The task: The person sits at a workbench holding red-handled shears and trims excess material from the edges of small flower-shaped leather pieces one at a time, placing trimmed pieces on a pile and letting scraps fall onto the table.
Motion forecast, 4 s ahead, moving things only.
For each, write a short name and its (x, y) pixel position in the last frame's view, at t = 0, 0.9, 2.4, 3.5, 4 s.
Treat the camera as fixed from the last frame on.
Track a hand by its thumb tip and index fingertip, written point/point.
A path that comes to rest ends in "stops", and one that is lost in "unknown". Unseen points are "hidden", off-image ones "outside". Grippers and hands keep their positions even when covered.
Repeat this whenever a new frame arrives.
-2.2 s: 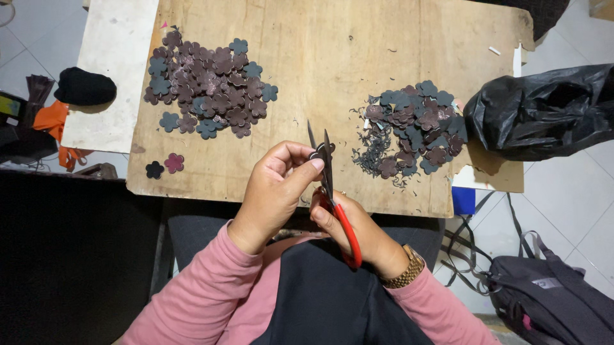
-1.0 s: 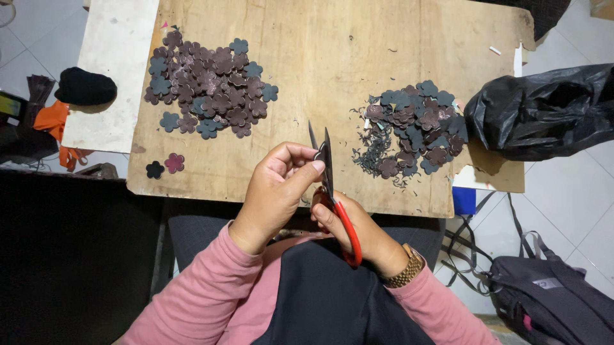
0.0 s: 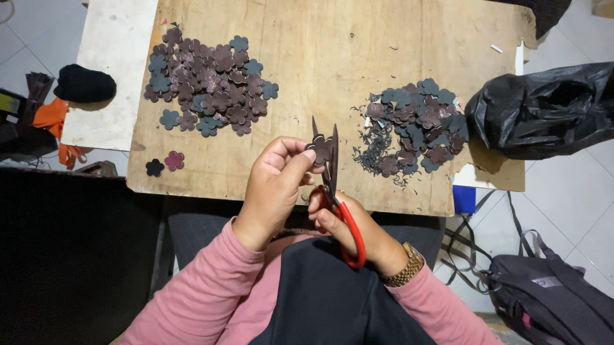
brown leather flower piece: (322, 150) (326, 154) (309, 155) (317, 164) (323, 163)
left hand: (309, 153)/(311, 151) (311, 159)/(315, 152) (310, 162)/(307, 149) (315, 173)/(303, 161) (317, 174)/(311, 159)
right hand: (319, 214)/(312, 210) (331, 212)/(314, 210) (327, 222)/(315, 214) (328, 234)/(310, 211) (327, 238)/(312, 215)

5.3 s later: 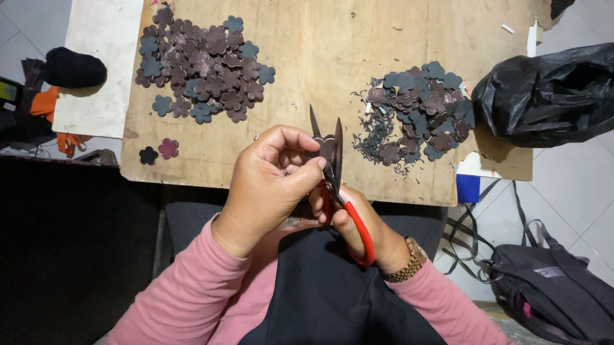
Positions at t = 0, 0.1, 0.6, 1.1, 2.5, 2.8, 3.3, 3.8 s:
brown leather flower piece: (325, 150) (325, 150) (325, 147) (327, 147) (314, 155) (315, 152) (319, 155) (318, 149)
left hand: (322, 163)/(315, 149) (321, 163)/(315, 149) (319, 162)/(309, 144) (324, 158)/(328, 165) (302, 166)/(298, 172) (303, 162)/(301, 168) (308, 167)/(308, 170) (309, 157)/(306, 155)

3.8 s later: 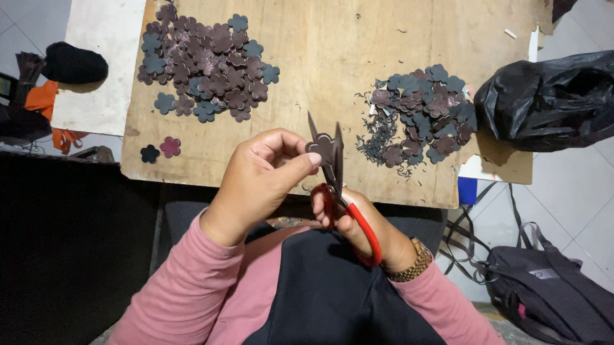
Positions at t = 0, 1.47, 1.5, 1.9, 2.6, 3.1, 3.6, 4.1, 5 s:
red-handled shears: (339, 195) (340, 195) (341, 195) (341, 195) (340, 197) (378, 160) (395, 125) (448, 121) (421, 193)
brown leather flower piece: (322, 149) (329, 159) (329, 158) (329, 160) (327, 161) (337, 163) (325, 132) (313, 115) (267, 190)
left hand: (313, 157)/(310, 156) (321, 165)/(315, 160) (321, 165)/(315, 159) (320, 169)/(314, 164) (322, 169)/(315, 162) (326, 173)/(317, 167) (320, 139)/(329, 137) (308, 122)/(316, 119) (280, 184)/(279, 174)
right hand: (345, 224)/(316, 211) (338, 228)/(313, 192) (339, 229)/(313, 188) (344, 224)/(314, 202) (339, 228)/(317, 195) (348, 178)/(331, 180) (349, 143)/(337, 145) (393, 130)/(380, 135) (383, 181)/(387, 179)

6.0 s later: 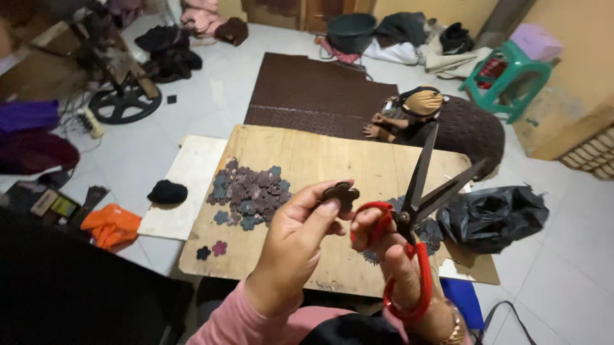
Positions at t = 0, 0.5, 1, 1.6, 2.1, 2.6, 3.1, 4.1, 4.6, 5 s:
red-handled shears: (405, 221) (355, 258) (347, 264) (349, 264) (350, 265) (350, 260) (395, 245) (396, 244) (349, 265) (347, 271)
brown leather flower piece: (341, 196) (340, 214) (342, 221) (346, 225) (345, 228) (341, 222) (351, 241) (346, 227) (335, 217) (340, 231)
left hand: (333, 208)/(347, 190) (332, 219)/(330, 214) (336, 229)/(323, 213) (340, 235)/(323, 224) (339, 238)/(320, 226) (333, 233)/(326, 213) (345, 246)/(340, 241) (340, 236)/(340, 228) (326, 230)/(319, 215) (329, 239)/(328, 236)
right hand: (391, 258)/(364, 235) (344, 289)/(328, 260) (339, 292)/(321, 260) (340, 290)/(322, 255) (354, 288)/(325, 263) (359, 282)/(329, 270) (357, 258)/(348, 245) (364, 260)/(358, 263) (333, 294)/(327, 257) (333, 299)/(325, 268)

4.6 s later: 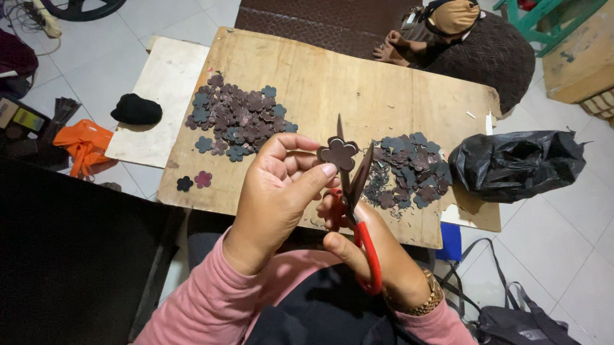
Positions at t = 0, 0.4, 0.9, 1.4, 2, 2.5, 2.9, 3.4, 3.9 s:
red-handled shears: (349, 209) (346, 214) (346, 215) (346, 213) (347, 207) (349, 207) (355, 200) (399, 197) (400, 199)
brown leather flower piece: (339, 154) (343, 171) (346, 173) (347, 174) (344, 165) (340, 161) (337, 160) (356, 192) (352, 191)
left hand: (327, 169)/(320, 150) (329, 179)/(328, 176) (330, 180)/(325, 176) (332, 184)/(329, 182) (330, 177)/(326, 172) (328, 172)/(332, 147) (324, 171)/(329, 157) (351, 203)/(348, 199) (353, 193)/(352, 190)
right hand: (329, 240)/(324, 197) (329, 245)/(321, 209) (330, 247)/(321, 220) (344, 247)/(317, 215) (356, 244)/(317, 211) (343, 233)/(319, 201) (356, 230)/(329, 191) (360, 205)/(356, 193) (360, 202)/(357, 197)

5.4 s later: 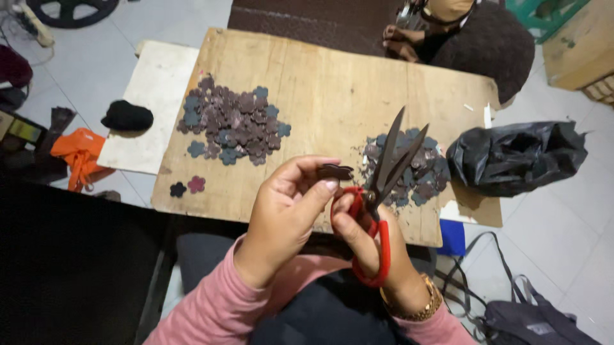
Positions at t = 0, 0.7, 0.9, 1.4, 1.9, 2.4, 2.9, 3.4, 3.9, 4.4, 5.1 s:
red-handled shears: (371, 200) (349, 219) (348, 219) (347, 217) (350, 214) (349, 215) stops
brown leather flower piece: (336, 172) (344, 170) (350, 172) (353, 172) (357, 172) (356, 176) (356, 178) (354, 174) (353, 177) (352, 179) (348, 177)
left hand: (331, 181)/(334, 168) (328, 177)/(327, 164) (331, 178)/(330, 174) (336, 181)/(336, 177) (340, 182)/(339, 178) (341, 186)/(342, 180) (339, 188)/(341, 181) (337, 187)/(338, 179) (337, 188)/(337, 183) (336, 189)/(336, 181) (334, 188)/(332, 184)
right hand: (341, 217)/(341, 217) (325, 254)/(320, 209) (325, 254)/(321, 207) (322, 253)/(318, 217) (328, 251)/(321, 228) (327, 256)/(319, 226) (331, 253)/(315, 217) (332, 257)/(314, 220) (340, 251)/(317, 229) (348, 253)/(315, 227) (345, 251)/(323, 225)

